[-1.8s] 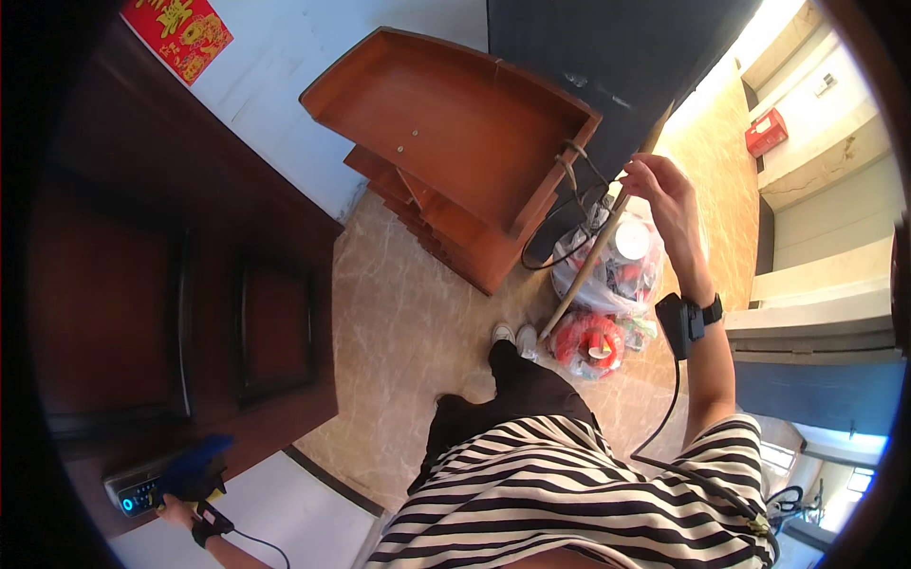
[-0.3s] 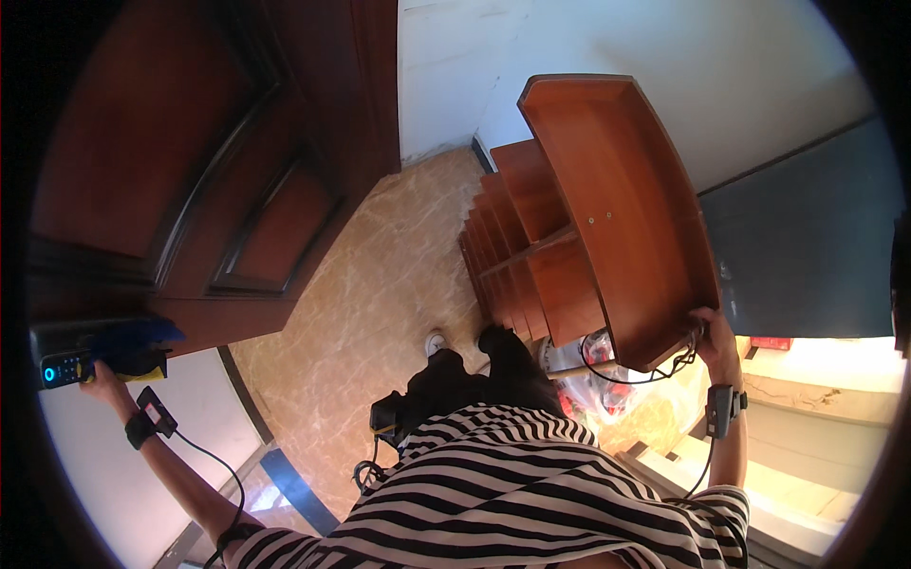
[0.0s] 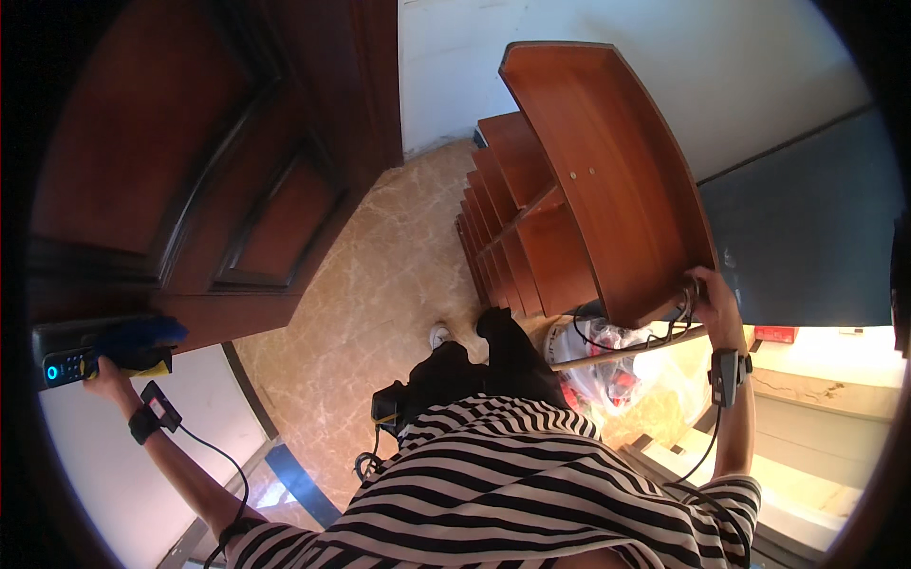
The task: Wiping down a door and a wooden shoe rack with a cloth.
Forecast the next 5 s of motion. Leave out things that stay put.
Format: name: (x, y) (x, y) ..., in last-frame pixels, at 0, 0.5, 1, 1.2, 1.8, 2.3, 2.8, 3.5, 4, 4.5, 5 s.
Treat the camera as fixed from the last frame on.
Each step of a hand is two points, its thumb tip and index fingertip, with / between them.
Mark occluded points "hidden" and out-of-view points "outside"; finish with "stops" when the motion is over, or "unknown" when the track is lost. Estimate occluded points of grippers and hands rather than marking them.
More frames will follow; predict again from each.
wooden shoe rack: (584, 192) (537, 122) (543, 100) (536, 78) (530, 99) (526, 93) (533, 90) (538, 80) (537, 84) (517, 80) (517, 80)
blue and yellow-grey cleaning cloths: (139, 344) (132, 346) (133, 367) (147, 321) (225, 124) (226, 135) (361, 39) outside (423, 5) (383, 21) (461, 46)
dark brown door with keypad lock: (192, 185) (187, 181) (185, 190) (143, 107) stops
left hand: (99, 346)/(87, 345) (92, 348)/(84, 352) (98, 363)/(86, 370) (120, 311)/(105, 312) (200, 123)/(178, 110) (193, 124)/(174, 112) (349, 13)/(348, 7) outside (436, 3)/outside (388, 18)/(400, 3) (471, 1)/(475, 5)
right hand: (690, 266)/(691, 263) (648, 147)/(640, 150) (643, 143)/(639, 149) (644, 137)/(641, 142) (658, 162)/(657, 168) (654, 157)/(646, 161) (655, 151)/(649, 155) (654, 158)/(647, 150) (653, 169)/(645, 160) (680, 135)/(702, 153) (457, 33)/outside

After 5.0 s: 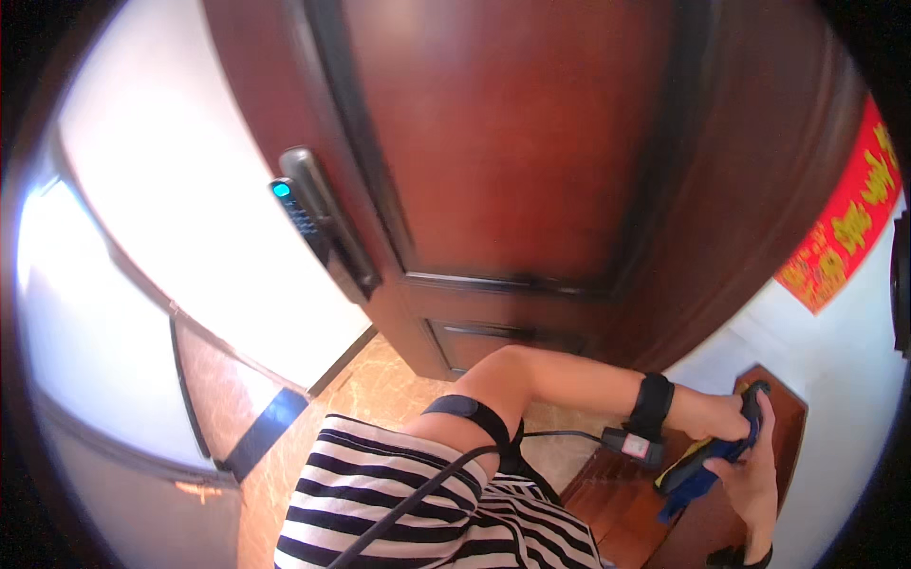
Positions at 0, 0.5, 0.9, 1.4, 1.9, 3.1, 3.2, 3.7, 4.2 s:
wooden shoe rack: (683, 519) (683, 519) (683, 519) (683, 519) (683, 519) (720, 492) (720, 490) (709, 495) (703, 498)
blue and yellow-grey cleaning cloths: (705, 462) (694, 430) (700, 424) (701, 432) (835, 444) (789, 487) (796, 467) (749, 450) (740, 440)
left hand: (743, 436)/(745, 429) (730, 390)/(722, 373) (731, 340)/(700, 336) (752, 471)/(769, 449) (730, 431)/(742, 380) (718, 450)/(718, 409) (718, 448)/(718, 407) (714, 453)/(714, 413) (710, 457)/(712, 418)
right hand: (709, 464)/(759, 391) (737, 398)/(741, 385) (774, 383)/(751, 378) (770, 424)/(757, 406) unknown

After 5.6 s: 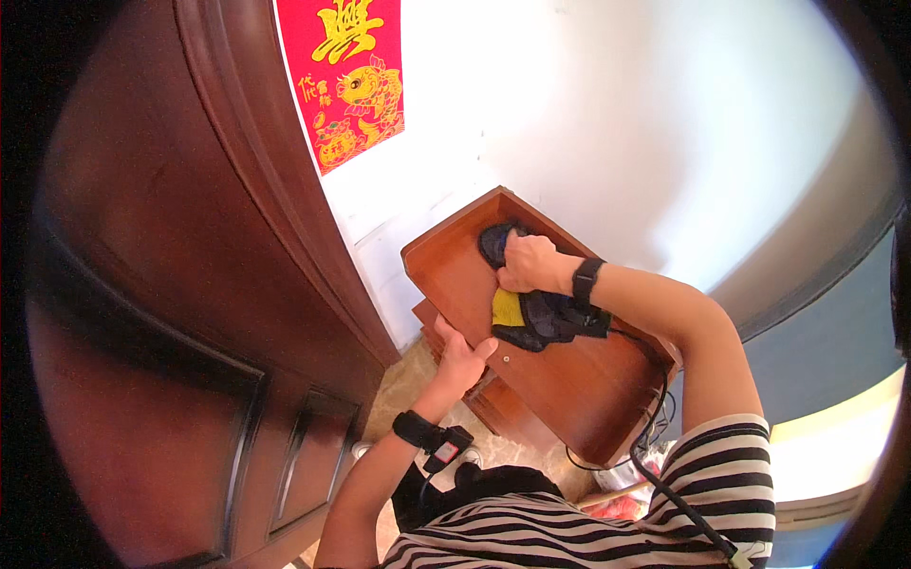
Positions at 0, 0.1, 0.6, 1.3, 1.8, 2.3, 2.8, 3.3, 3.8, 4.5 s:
wooden shoe rack: (534, 349) (533, 339) (526, 326) (543, 319) (554, 341) (539, 324) (536, 369) stops
blue and yellow-grey cleaning cloths: (530, 296) (524, 285) (580, 358) (548, 391) (637, 292) (551, 380) (585, 309) (761, 438) (715, 439) (688, 393)
dark brown door with keypad lock: (185, 363) (185, 363) (185, 363) (185, 363) (185, 363) (185, 363) (185, 363) (219, 431) (227, 465) (223, 467)
left hand: (491, 338)/(448, 306) (493, 338)/(451, 306) (487, 326)/(453, 296) (483, 319)/(458, 290) (487, 344)/(472, 322) (477, 349)/(464, 323) (201, 551)/outside (224, 531)/(194, 547) outside outside
right hand: (507, 268)/(518, 230) (504, 250)/(508, 210) (571, 332)/(600, 290) (530, 404)/(492, 374) (644, 298)/(625, 260) (537, 381)/(520, 346) (674, 272)/(629, 190) (814, 424)/(808, 390) (781, 403)/(757, 387) (710, 351)/(698, 337)

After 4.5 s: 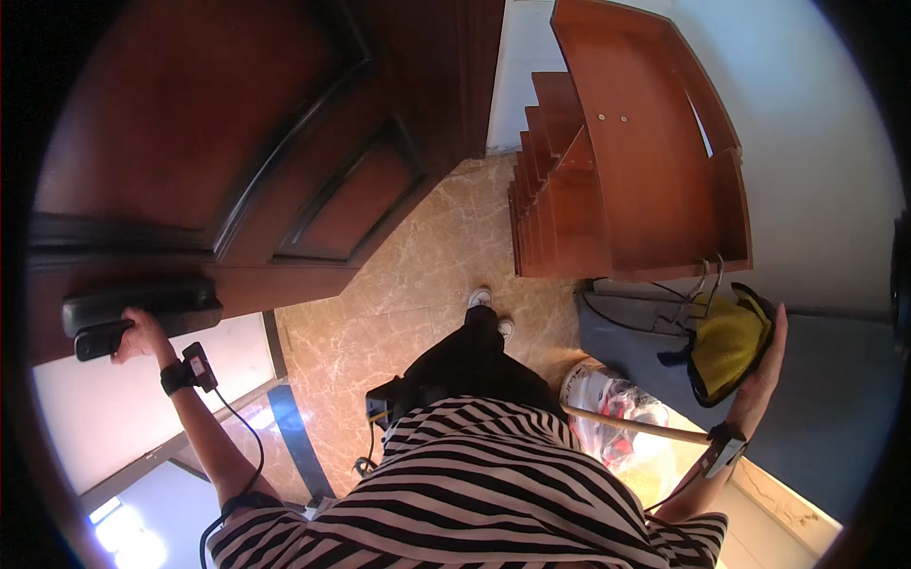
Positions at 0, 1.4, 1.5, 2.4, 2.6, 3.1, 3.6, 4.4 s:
wooden shoe rack: (633, 149) (620, 138) (618, 136) (633, 144) (626, 152) (633, 160) (641, 162) (651, 171)
blue and yellow-grey cleaning cloths: (726, 344) (704, 338) (701, 337) (724, 287) (714, 299) (715, 318) (717, 324) (725, 328)
dark brown door with keypad lock: (242, 149) (216, 130) (216, 129) (251, 177) (257, 172) (262, 169) (262, 166) (260, 174)
left hand: (131, 305)/(128, 317) (127, 322)/(130, 364) (129, 319)/(131, 363) (140, 313)/(138, 348) (133, 324)/(131, 360) (132, 338)/(128, 369) (132, 344)/(131, 375) (135, 352)/(133, 380)
right hand: (774, 317)/(769, 299) (750, 270)/(738, 266) (750, 270)/(738, 263) (762, 235)/(754, 236) (750, 234)/(743, 238) (745, 253)/(734, 254) (748, 253)/(737, 255) (755, 260)/(745, 259)

